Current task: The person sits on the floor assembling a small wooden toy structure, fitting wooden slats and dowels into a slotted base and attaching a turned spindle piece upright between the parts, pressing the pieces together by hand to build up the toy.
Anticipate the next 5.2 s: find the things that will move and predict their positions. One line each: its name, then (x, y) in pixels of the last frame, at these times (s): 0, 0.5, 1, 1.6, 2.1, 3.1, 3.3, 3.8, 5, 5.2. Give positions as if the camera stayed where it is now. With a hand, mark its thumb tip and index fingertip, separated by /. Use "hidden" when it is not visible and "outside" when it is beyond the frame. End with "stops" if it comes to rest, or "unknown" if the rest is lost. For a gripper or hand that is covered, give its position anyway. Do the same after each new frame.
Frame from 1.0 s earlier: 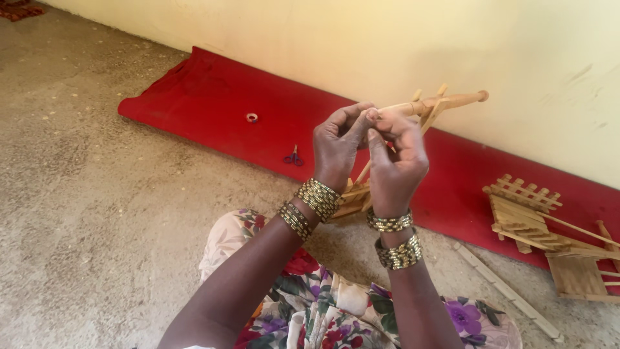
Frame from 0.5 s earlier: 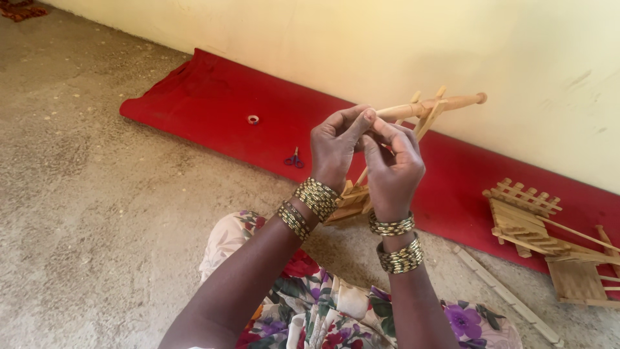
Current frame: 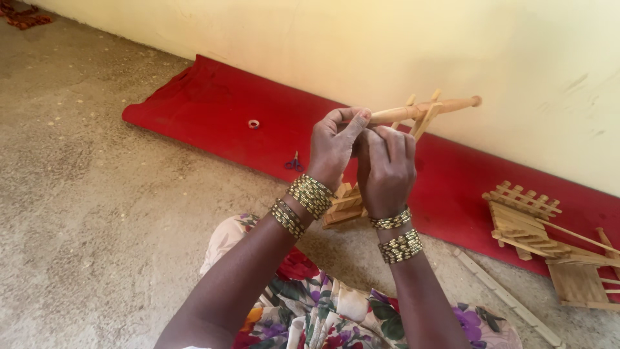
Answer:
wooden toy cart with spindle yoke: (353, 192) (363, 179) (418, 205) (394, 188) (353, 200) (343, 208) stops
left hand: (364, 113)/(365, 115) (364, 114)/(367, 115) (413, 231)/(409, 181) (364, 207)/(370, 202) (357, 225)/(356, 222) (367, 237)/(369, 211) (368, 244)/(371, 207) (368, 247)/(370, 207) (364, 238)/(368, 227) (366, 234)/(370, 225)
right hand: (363, 138)/(369, 132) (395, 112)/(394, 111) (491, 196)/(519, 190) (502, 175)/(508, 168) (492, 233)/(492, 233) (389, 210)/(388, 209) (385, 212)/(383, 212) (424, 229)/(423, 239) (391, 237)/(388, 238) (375, 235)/(377, 235)

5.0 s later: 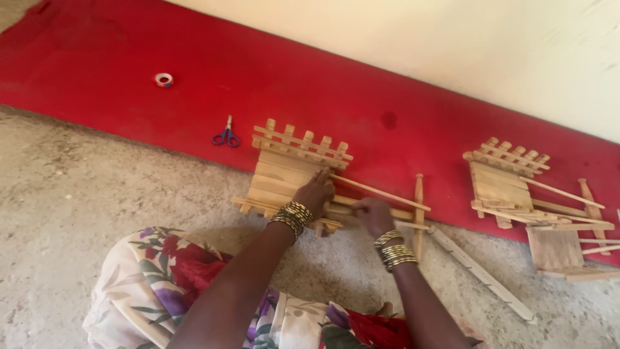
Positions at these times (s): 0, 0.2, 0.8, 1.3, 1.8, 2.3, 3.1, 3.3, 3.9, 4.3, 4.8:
left hand: (325, 211)/(329, 198) (327, 207)/(331, 197) (325, 211)/(332, 187) (323, 208)/(337, 176) (323, 212)/(330, 184) (323, 215)/(330, 184) (322, 214)/(329, 185) (323, 213)/(329, 184) (321, 209)/(330, 185) (324, 209)/(331, 189) (326, 208)/(333, 197)
right hand: (356, 207)/(353, 208) (338, 208)/(339, 208) (392, 202)/(398, 208) (332, 195)/(333, 187) (362, 206)/(361, 208) (399, 201)/(401, 208) (385, 197)/(387, 205) (400, 204)/(404, 209) (340, 199)/(341, 198) (345, 198)/(347, 199) (373, 206)/(373, 204)

